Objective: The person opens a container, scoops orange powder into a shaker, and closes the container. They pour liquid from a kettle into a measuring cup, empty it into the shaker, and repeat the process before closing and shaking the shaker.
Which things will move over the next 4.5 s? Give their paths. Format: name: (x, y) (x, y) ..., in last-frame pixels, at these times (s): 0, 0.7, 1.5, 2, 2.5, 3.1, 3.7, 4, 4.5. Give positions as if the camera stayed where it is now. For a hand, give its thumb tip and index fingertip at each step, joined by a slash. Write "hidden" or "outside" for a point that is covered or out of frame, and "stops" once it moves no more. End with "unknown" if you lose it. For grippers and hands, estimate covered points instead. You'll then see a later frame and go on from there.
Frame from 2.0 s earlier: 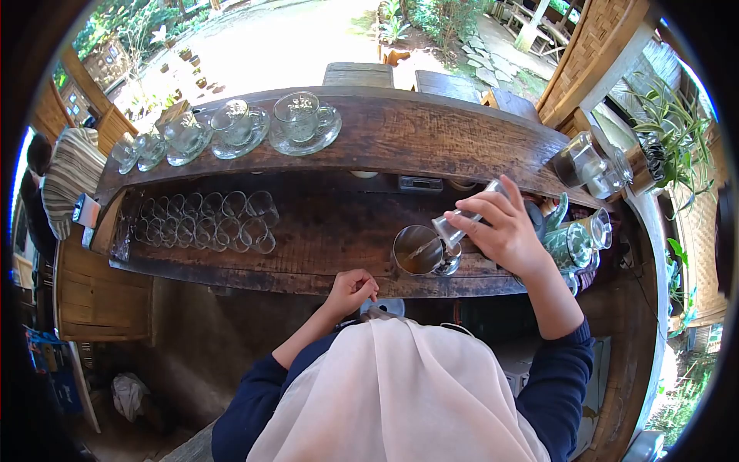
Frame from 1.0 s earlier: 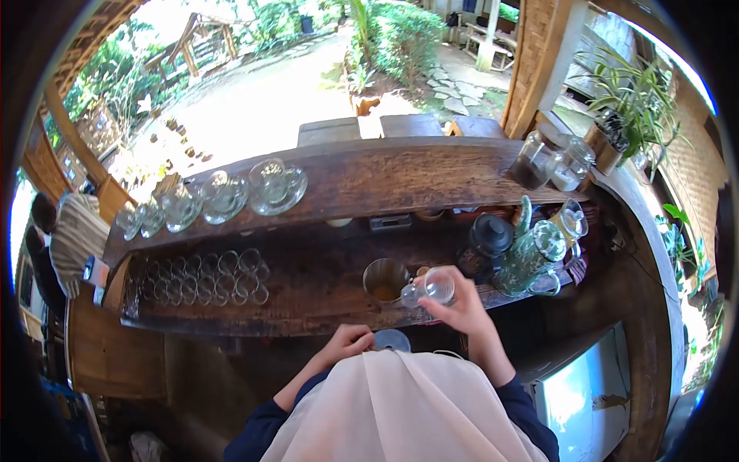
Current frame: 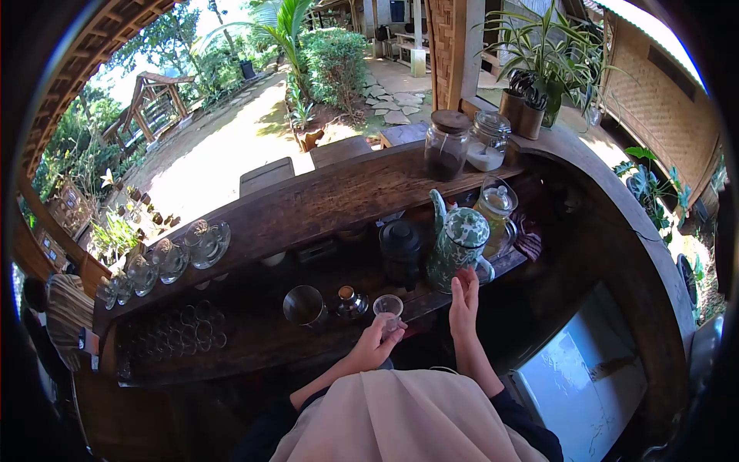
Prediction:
clear double-ended measuring cup: (387, 313) (407, 315) (407, 324) (406, 322) (400, 305) (397, 311) stops
green and white marbled kettle: (458, 245) (458, 246) (461, 250) (467, 263) (476, 291) (466, 297) stops
left hand: (400, 333)/(396, 317) (420, 333)/(415, 320) (419, 344)/(414, 331) (416, 341)/(413, 330) (410, 321)/(405, 309) (405, 323)/(401, 312) stops
right hand: (454, 280)/(465, 266) (490, 244)/(481, 231) (502, 245)/(498, 233) (504, 250)/(507, 246) (517, 273)/(510, 269) (505, 280)/(501, 267) stops

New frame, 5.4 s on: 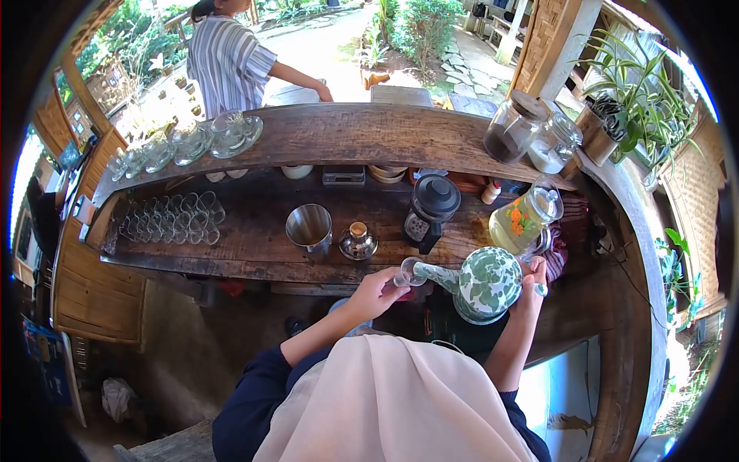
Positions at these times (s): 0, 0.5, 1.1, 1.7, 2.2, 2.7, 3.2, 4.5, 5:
clear double-ended measuring cup: (408, 275) (407, 275) (414, 270) (408, 267) (400, 260) (386, 263) (371, 271) (320, 262) (309, 261)
green and white marbled kettle: (487, 284) (487, 284) (487, 281) (487, 266) (486, 261) (485, 251) (484, 237) (460, 206) (460, 206)
left hand: (406, 290)/(409, 274) (405, 291)/(407, 273) (415, 287)/(419, 270) (411, 284)/(411, 269) (402, 277)/(402, 262) (388, 280)/(388, 267) (370, 286)/(374, 272) (320, 280)/(328, 261) (312, 285)/(321, 262)
right hand: (530, 280)/(532, 265) (529, 279)/(531, 264) (540, 275)/(530, 264) (545, 270)/(529, 262) (542, 269)/(529, 259) (538, 264)/(527, 261) (530, 247)/(520, 254) (447, 263)/(466, 251) (292, 279)/(302, 239)

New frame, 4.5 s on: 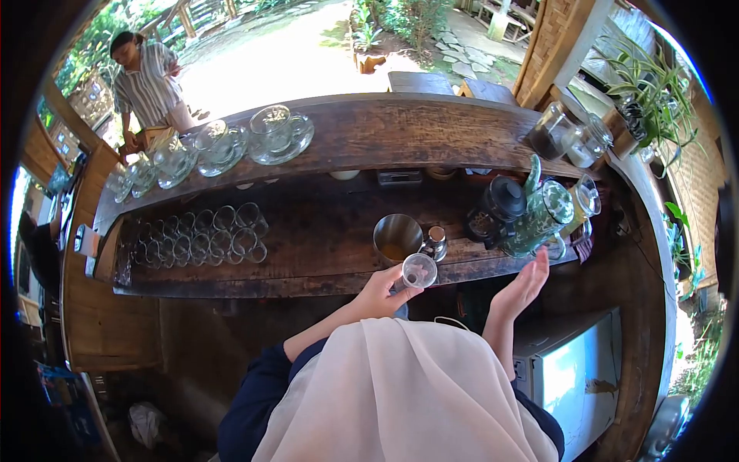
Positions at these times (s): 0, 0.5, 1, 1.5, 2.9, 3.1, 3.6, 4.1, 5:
clear double-ended measuring cup: (416, 274) (411, 276) (432, 267) (432, 228) (432, 184) (425, 198) (428, 193) (426, 203) (514, 256)
left hand: (420, 292)/(422, 272) (411, 298)/(417, 274) (402, 295)/(402, 272) (402, 274)/(372, 233) (400, 271)/(379, 235) (401, 271)/(379, 235) (401, 270)/(378, 235) (401, 270)/(379, 235) (398, 274)/(381, 243)
right hand: (536, 264)/(544, 251) (400, 298)/(409, 257) (424, 281)/(441, 244) (440, 236)/(439, 208) (434, 205)/(411, 194) (428, 218)/(407, 209) (428, 216)/(403, 207) (430, 218)/(407, 208) (508, 257)/(524, 251)

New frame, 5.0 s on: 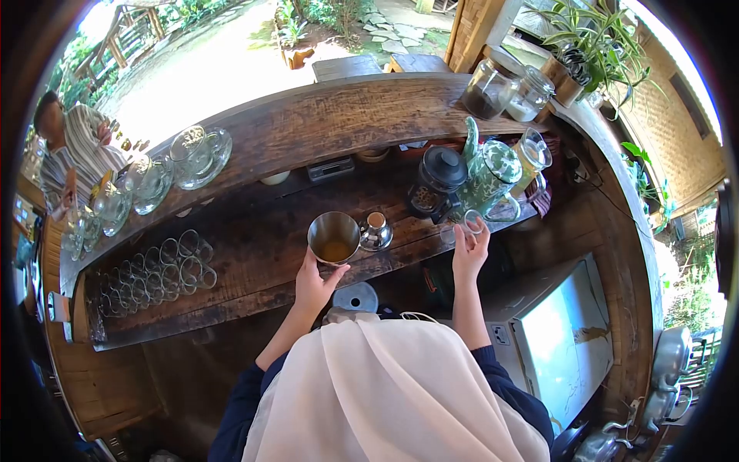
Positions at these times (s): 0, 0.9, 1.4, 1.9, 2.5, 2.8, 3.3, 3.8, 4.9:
steel cocktail shaker body: (334, 239) (334, 241) (337, 252) (334, 254) (330, 259) (328, 260) (323, 263) (338, 279) (345, 288)
domed steel shaker lid: (375, 231) (375, 231) (376, 227) (355, 222) (322, 251) (322, 252) (327, 250) (341, 207) (379, 222)
right hand: (459, 228)/(476, 218) (394, 252)/(416, 224) (361, 230)/(373, 212) (363, 221)/(367, 188) (321, 259)/(317, 228) (322, 260)/(317, 228) (325, 254)/(322, 225) (356, 194)/(356, 145) (387, 235)/(380, 166)

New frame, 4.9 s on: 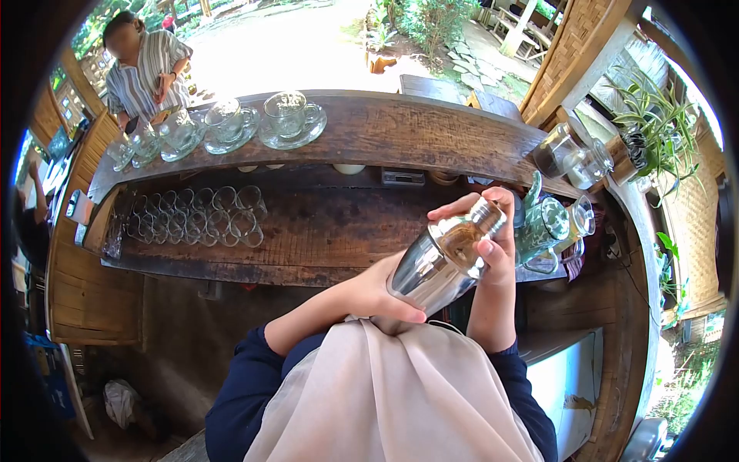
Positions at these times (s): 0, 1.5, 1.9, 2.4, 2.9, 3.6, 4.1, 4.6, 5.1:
steel cocktail shaker body: (425, 280) (419, 294) (419, 297) (408, 296) (432, 240) (457, 329) (445, 347) (461, 330) (467, 224)
domed steel shaker lid: (471, 233) (457, 262) (455, 259) (458, 288) (480, 215) (524, 316) (507, 353) (523, 314) (539, 213)
left hand: (423, 318)/(439, 256) (406, 334)/(432, 265) (409, 337)/(432, 275) (396, 340)/(431, 251) (428, 283)/(437, 201) (424, 369)/(489, 311) (403, 382)/(464, 357) (426, 373)/(485, 322) (433, 244)/(446, 190)
right hand: (479, 245)/(484, 189) (463, 273)/(446, 244) (466, 270)/(444, 245) (485, 301)/(500, 264) (506, 184)/(510, 186) (547, 374)/(546, 283) (512, 413)/(528, 351) (559, 354)/(541, 284) (561, 208)/(546, 186)

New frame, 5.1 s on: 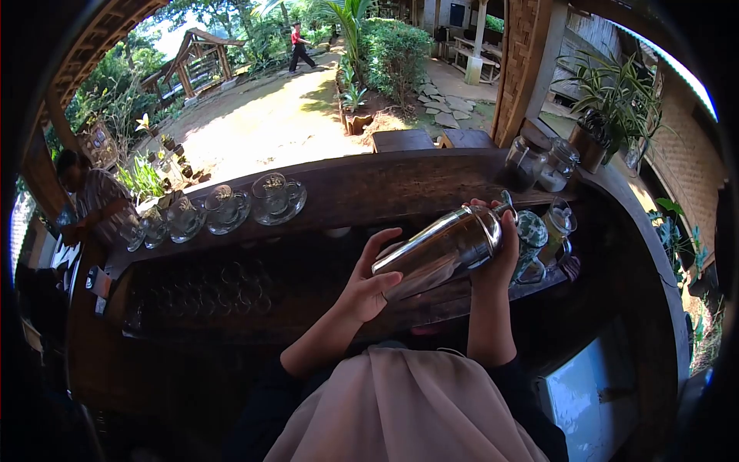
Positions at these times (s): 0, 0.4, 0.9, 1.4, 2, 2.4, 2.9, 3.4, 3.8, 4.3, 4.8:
steel cocktail shaker body: (425, 256) (408, 260) (408, 285) (404, 313) (416, 285) (389, 272) (414, 301) (420, 269) (405, 284) (409, 297) (405, 254)
domed steel shaker lid: (485, 229) (489, 239) (487, 298) (488, 344) (507, 267) (472, 268) (487, 309) (501, 254) (470, 308) (469, 313) (475, 235)
left hand: (394, 279)/(403, 233) (389, 283)/(372, 244) (361, 271)/(382, 247) (368, 290)/(383, 270) (408, 325)/(366, 261) (353, 257)/(356, 239) (389, 267)/(400, 277) (395, 275)/(371, 233) (382, 249)/(400, 257) (397, 268)/(411, 275) (386, 273)/(361, 233)
right hand: (511, 217)/(493, 203) (506, 236)/(496, 209) (480, 328)/(489, 271) (480, 375)/(482, 348) (526, 262)/(501, 237) (473, 293)/(467, 229) (483, 338)/(471, 298) (546, 252)/(499, 221) (450, 346)/(445, 292) (453, 335)/(436, 303) (495, 220)/(467, 201)

